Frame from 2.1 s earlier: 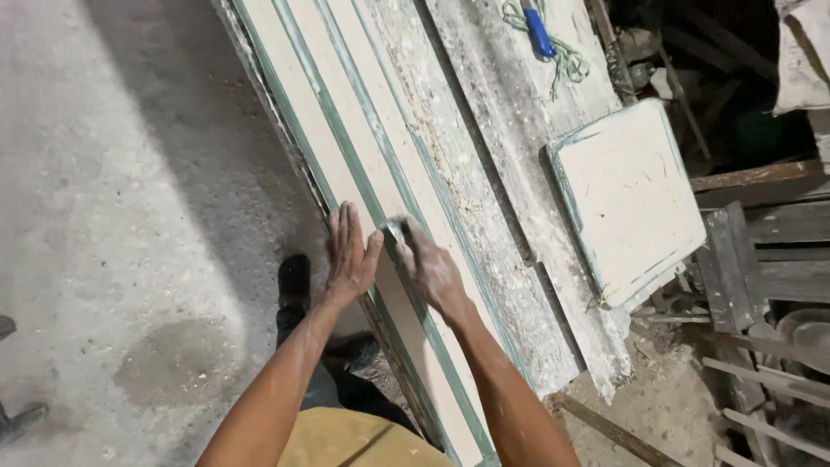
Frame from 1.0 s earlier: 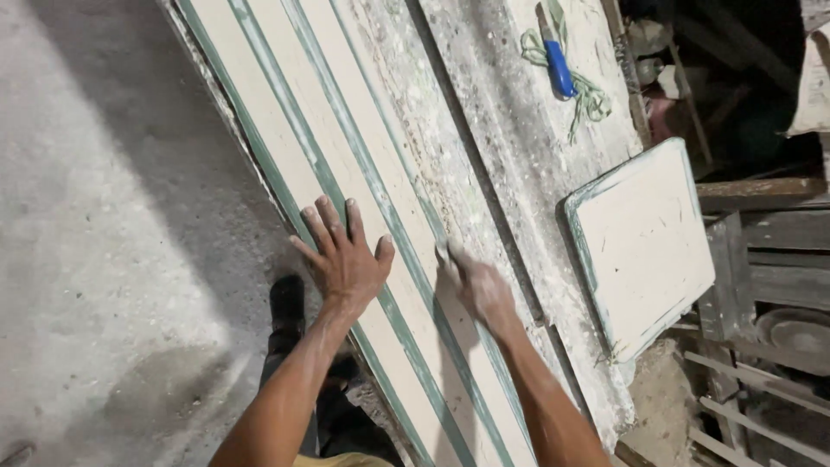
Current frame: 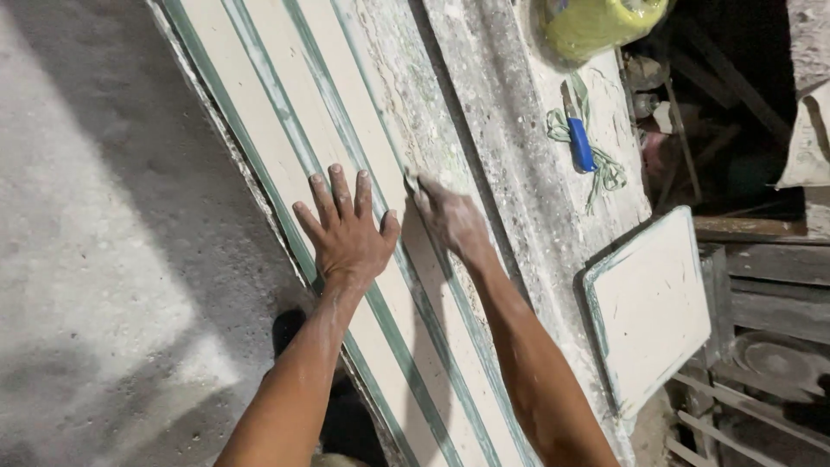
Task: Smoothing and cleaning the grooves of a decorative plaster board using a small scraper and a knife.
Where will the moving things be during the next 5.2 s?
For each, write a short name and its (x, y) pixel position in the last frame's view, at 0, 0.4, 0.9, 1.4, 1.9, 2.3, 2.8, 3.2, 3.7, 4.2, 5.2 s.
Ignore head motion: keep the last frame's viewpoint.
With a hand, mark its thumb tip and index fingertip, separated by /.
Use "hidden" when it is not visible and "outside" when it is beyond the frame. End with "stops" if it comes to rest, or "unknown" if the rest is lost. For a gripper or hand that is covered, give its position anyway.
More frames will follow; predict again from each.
small metal scraper with a brown handle: (415, 188) (419, 191) (406, 177) (431, 220) (435, 228) (451, 276) (444, 258) (441, 220) (423, 128) (529, 361) (432, 207)
left hand: (393, 214)/(362, 173) (394, 209)/(364, 167) (394, 221)/(365, 179) (347, 86)/(306, 39) (367, 108)/(332, 61) (365, 109)/(330, 65) (363, 116)/(333, 65) (368, 113)/(335, 64) (375, 113)/(340, 67) (371, 120)/(333, 76) (348, 77)/(311, 22)
right hand: (418, 204)/(422, 194) (420, 205)/(422, 190) (402, 193)/(405, 177) (442, 230)/(439, 212) (432, 238)/(440, 219) (446, 277)/(451, 259) (436, 262)/(443, 244) (436, 218)/(438, 207) (426, 149)/(427, 152) (530, 360)/(522, 362) (428, 213)/(428, 195)

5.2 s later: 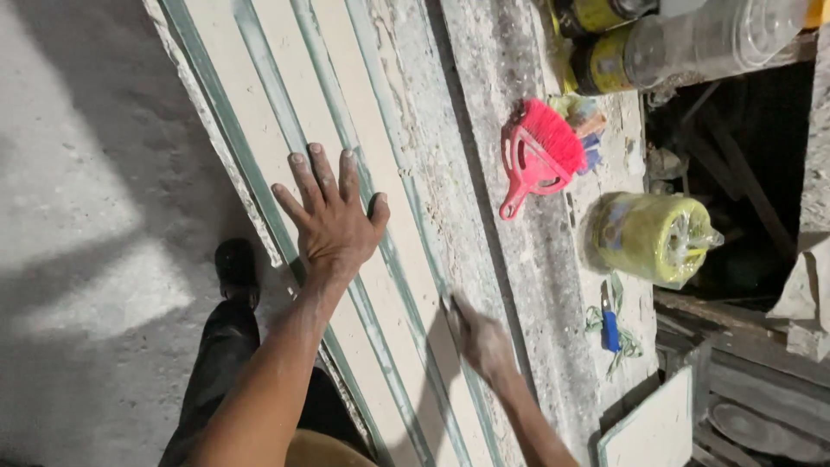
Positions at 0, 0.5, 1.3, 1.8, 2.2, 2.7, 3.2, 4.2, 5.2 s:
small metal scraper with a brown handle: (451, 307) (444, 305) (406, 122) (420, 180) (429, 223) (415, 142) (370, 38) outside (371, 25)
left hand: (375, 194)/(343, 150) (377, 191)/(343, 146) (386, 192)/(353, 148) (392, 191)/(359, 148) (393, 190)/(357, 143) (384, 183)/(359, 141) (398, 195)/(366, 148) outside outside
right hand: (448, 316)/(448, 293) (444, 313)/(444, 291) (401, 134)/(405, 123) (422, 192)/(424, 171) (430, 229)/(431, 202) (413, 148)/(416, 128) (379, 47)/(378, 34) outside (367, 19)/(368, 56)

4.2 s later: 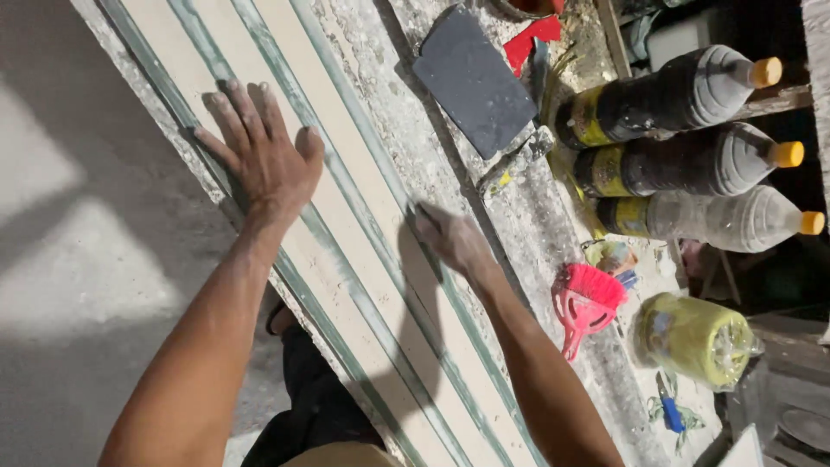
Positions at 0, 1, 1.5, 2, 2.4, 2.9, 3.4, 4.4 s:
small metal scraper with a brown handle: (424, 217) (447, 263) (452, 306) (437, 259) (394, 184) (362, 104) (395, 169) (352, 76)
left hand: (311, 132)/(261, 89) (324, 113)/(276, 65) (318, 117)/(267, 71) (318, 116)/(267, 69) (312, 114)/(258, 65) (316, 116)/(262, 72) (316, 116)/(264, 72) (329, 119)/(272, 71)
right hand: (417, 231)/(415, 212) (446, 264)/(443, 284) (453, 323)/(456, 298) (430, 275)/(430, 244) (403, 209)/(399, 181) (355, 128)/(359, 105) (388, 180)/(391, 157) (345, 94)/(349, 71)

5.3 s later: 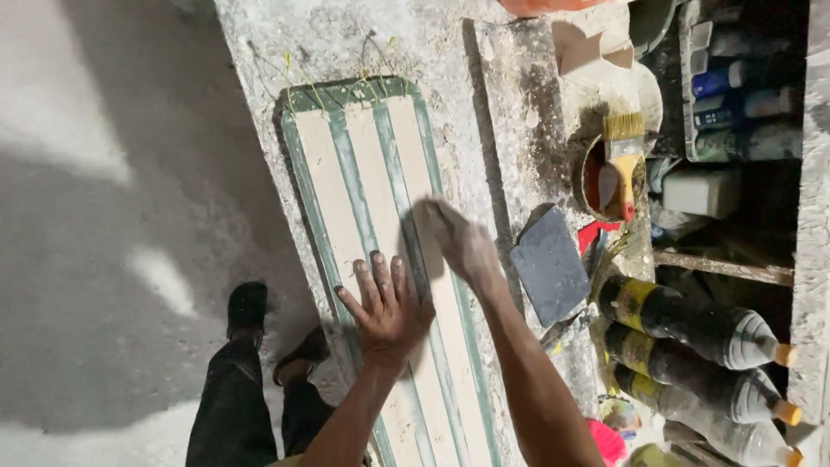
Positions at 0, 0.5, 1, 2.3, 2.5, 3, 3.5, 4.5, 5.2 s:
small metal scraper with a brown handle: (434, 210) (432, 187) (436, 163) (502, 449) (494, 444) (493, 414) (495, 432) (471, 324) outside
left hand: (419, 287)/(396, 257) (423, 290)/(395, 255) (423, 292)/(397, 258) (417, 290)/(391, 262) (418, 296)/(394, 267) (427, 298)/(402, 264) (432, 300)/(404, 266) (431, 303)/(406, 271) (435, 309)/(413, 272)
right hand: (432, 226)/(434, 204) (433, 189)/(428, 180) (434, 162)/(432, 150) (503, 463)/(503, 459) (494, 461)/(497, 436) (487, 433)/(486, 403) (493, 444)/(493, 418) (471, 343)/(467, 320) outside

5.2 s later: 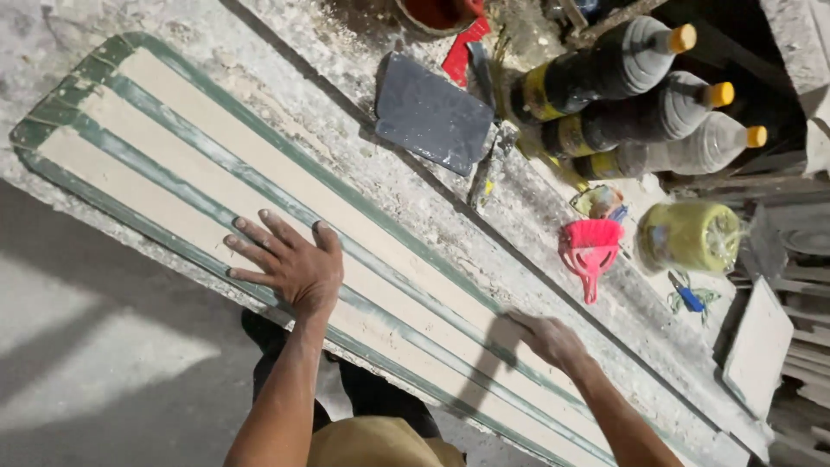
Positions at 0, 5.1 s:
small metal scraper with a brown handle: (516, 320) outside
left hand: (319, 223)/(264, 209) (609, 465)/(598, 443)
right hand: (514, 329)/(504, 314) outside

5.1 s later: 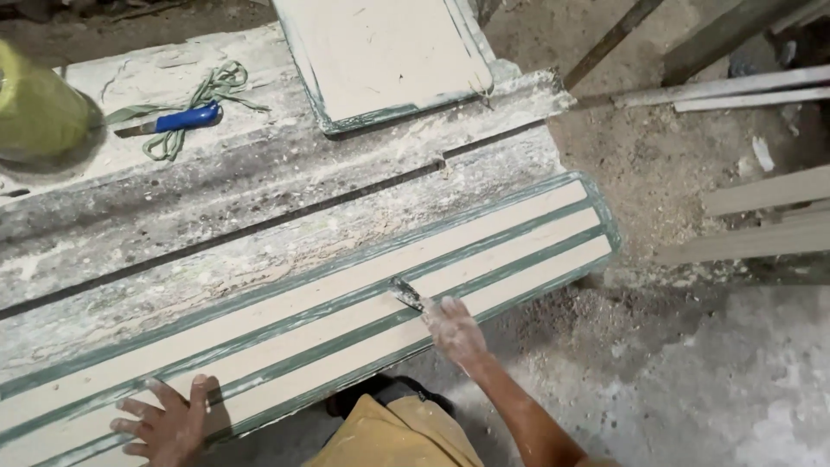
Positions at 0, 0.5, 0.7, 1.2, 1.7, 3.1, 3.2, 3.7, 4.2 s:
small metal scraper with a brown handle: (410, 297) (445, 244) (566, 181) (627, 193) (582, 206) (468, 262) (461, 269) (407, 293) (420, 278)
left hand: (203, 384)/(155, 388) (277, 416)/(237, 416) (277, 427)/(234, 437) (326, 344)/(285, 348) (334, 348)/(280, 372) (327, 355)/(278, 374) (323, 357)/(273, 375) (304, 357)/(251, 368) (262, 352)/(202, 376)
right hand: (461, 292)/(445, 292) (492, 241)/(474, 243) (574, 205)/(576, 202) (618, 207)/(624, 197) (604, 213)/(585, 207) (485, 264)/(461, 263) (479, 270)/(454, 269) (425, 295)/(403, 291) (428, 281)/(408, 275)

